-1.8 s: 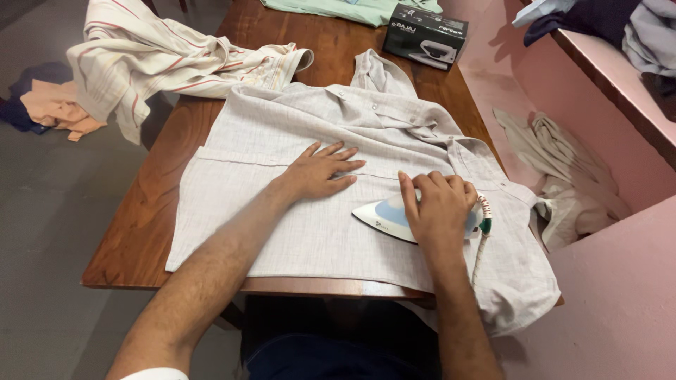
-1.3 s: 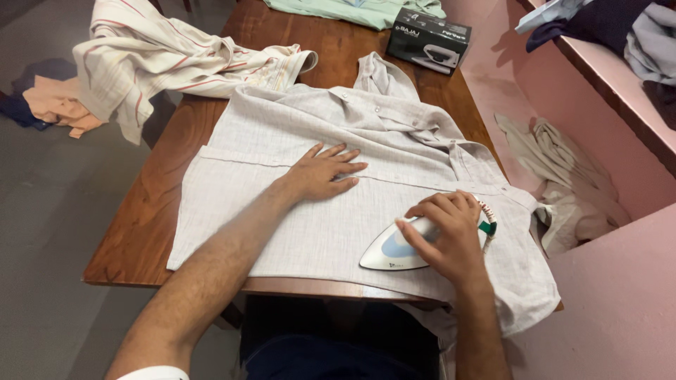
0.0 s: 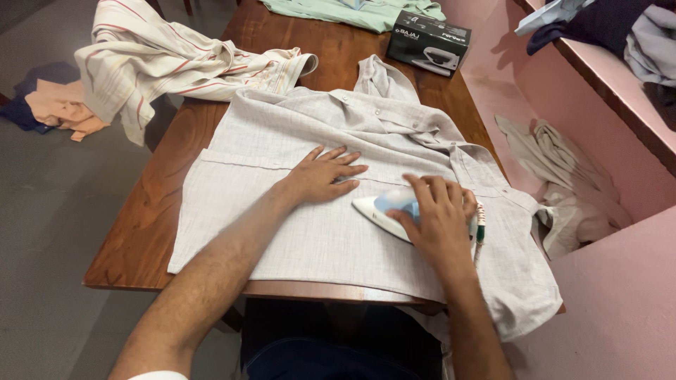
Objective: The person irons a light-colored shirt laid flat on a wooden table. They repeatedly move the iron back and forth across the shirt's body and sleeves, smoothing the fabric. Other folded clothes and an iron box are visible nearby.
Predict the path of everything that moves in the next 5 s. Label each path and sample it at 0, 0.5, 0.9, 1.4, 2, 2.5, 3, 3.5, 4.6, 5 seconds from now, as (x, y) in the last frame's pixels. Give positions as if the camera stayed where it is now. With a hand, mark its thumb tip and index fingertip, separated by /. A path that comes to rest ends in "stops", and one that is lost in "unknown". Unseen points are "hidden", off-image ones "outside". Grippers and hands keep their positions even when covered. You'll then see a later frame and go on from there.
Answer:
white and blue clothes iron: (414, 215) (418, 247) (407, 218) (410, 248) (406, 220) (408, 237) (409, 223) (417, 222) (421, 219) (418, 239)
right hand: (387, 217)/(406, 181) (399, 270)/(403, 233) (382, 216)/(397, 187) (394, 273)/(398, 237) (383, 221)/(394, 192) (391, 247)/(397, 208) (383, 222)/(398, 196) (391, 218)/(408, 195) (397, 205)/(414, 192) (395, 239)/(407, 216)

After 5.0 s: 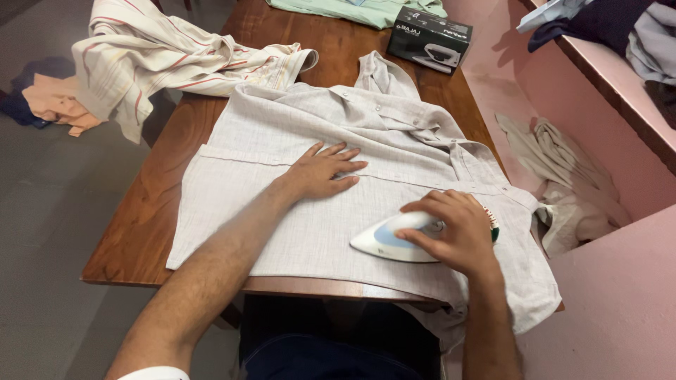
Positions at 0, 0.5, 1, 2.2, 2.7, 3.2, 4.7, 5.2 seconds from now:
white and blue clothes iron: (418, 236) (416, 214) (412, 204) (429, 222) (426, 240) (422, 218) (424, 246) (426, 217)
left hand: (355, 184)/(365, 165) (356, 183)/(365, 164) (341, 172)/(345, 156) stops
right hand: (395, 237)/(407, 214) (389, 200)/(408, 187) (384, 186)/(408, 174) (401, 206)/(426, 197) (404, 235)/(418, 220) (406, 194)/(414, 190) (406, 256)/(411, 230) (401, 198)/(422, 188)

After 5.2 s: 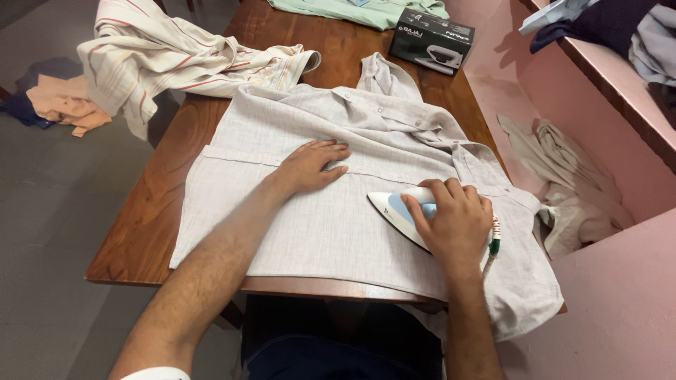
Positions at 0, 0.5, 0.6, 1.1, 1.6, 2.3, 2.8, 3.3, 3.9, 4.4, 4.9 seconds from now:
white and blue clothes iron: (428, 217) (430, 247) (428, 242) (426, 214) (432, 243) (432, 218) (430, 243) (429, 217) (429, 232) (442, 244) (394, 236)
right hand: (403, 199)/(424, 189) (418, 238)/(424, 231) (412, 228)/(420, 223) (409, 185)/(421, 184) (422, 254)/(423, 230) (411, 196)/(426, 188) (413, 245)/(421, 224) (406, 199)/(425, 188) (418, 225)/(434, 190) (471, 245)/(486, 220) (402, 251)/(436, 221)

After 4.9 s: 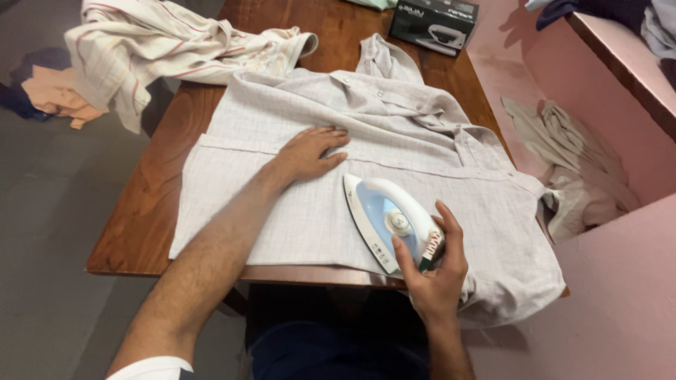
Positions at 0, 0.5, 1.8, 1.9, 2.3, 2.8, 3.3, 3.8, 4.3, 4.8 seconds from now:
white and blue clothes iron: (392, 223) (452, 224) (438, 225) (471, 226) (483, 223) (376, 222) (473, 225) (460, 221) (402, 221) (402, 221)
right hand: (400, 238)/(434, 207) (463, 241)/(489, 216) (448, 238)/(472, 219) (482, 239)/(507, 222) (494, 235)/(523, 219) (389, 237)/(405, 211) (486, 239)/(510, 220) (468, 238)/(493, 221) (487, 198)/(522, 161) (419, 131)/(436, 101)

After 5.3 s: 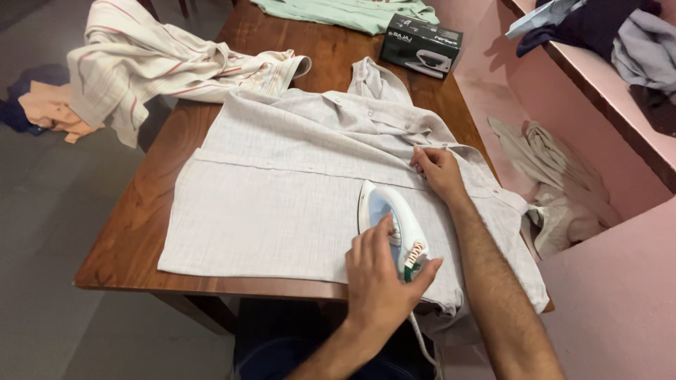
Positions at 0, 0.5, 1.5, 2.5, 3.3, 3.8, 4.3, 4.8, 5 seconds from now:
white and blue clothes iron: (391, 232) (353, 231) (383, 227) (252, 226) (277, 230) (280, 227) (355, 236) (250, 217) (235, 214)
left hand: (440, 264)/(390, 216) (383, 257)/(357, 209) (404, 258)/(397, 210) (258, 238)/(233, 203) (286, 243)/(269, 204) (288, 244)/(268, 205) (372, 263)/(364, 217) (259, 231)/(237, 197) (245, 225)/(219, 191)
right hand: (415, 150)/(412, 165) (414, 154)/(413, 165) (440, 152)/(431, 163) (434, 158)/(430, 172) stops

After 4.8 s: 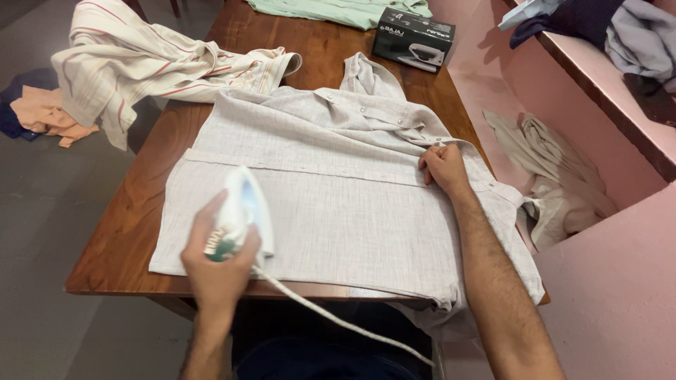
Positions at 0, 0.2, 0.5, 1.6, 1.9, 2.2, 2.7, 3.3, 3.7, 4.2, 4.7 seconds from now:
white and blue clothes iron: (241, 217) (225, 215) (267, 226) (333, 232) (322, 236) (238, 227) (338, 226) (336, 237) (236, 219) (347, 231) (224, 215)
left hand: (250, 232)/(227, 198) (236, 226)/(208, 192) (276, 241)/(254, 207) (348, 259)/(333, 210) (323, 257)/(304, 219) (245, 241)/(215, 206) (353, 248)/(335, 209) (348, 257)/(331, 218) (242, 232)/(221, 198) (358, 249)/(344, 211) (230, 226)/(202, 194)

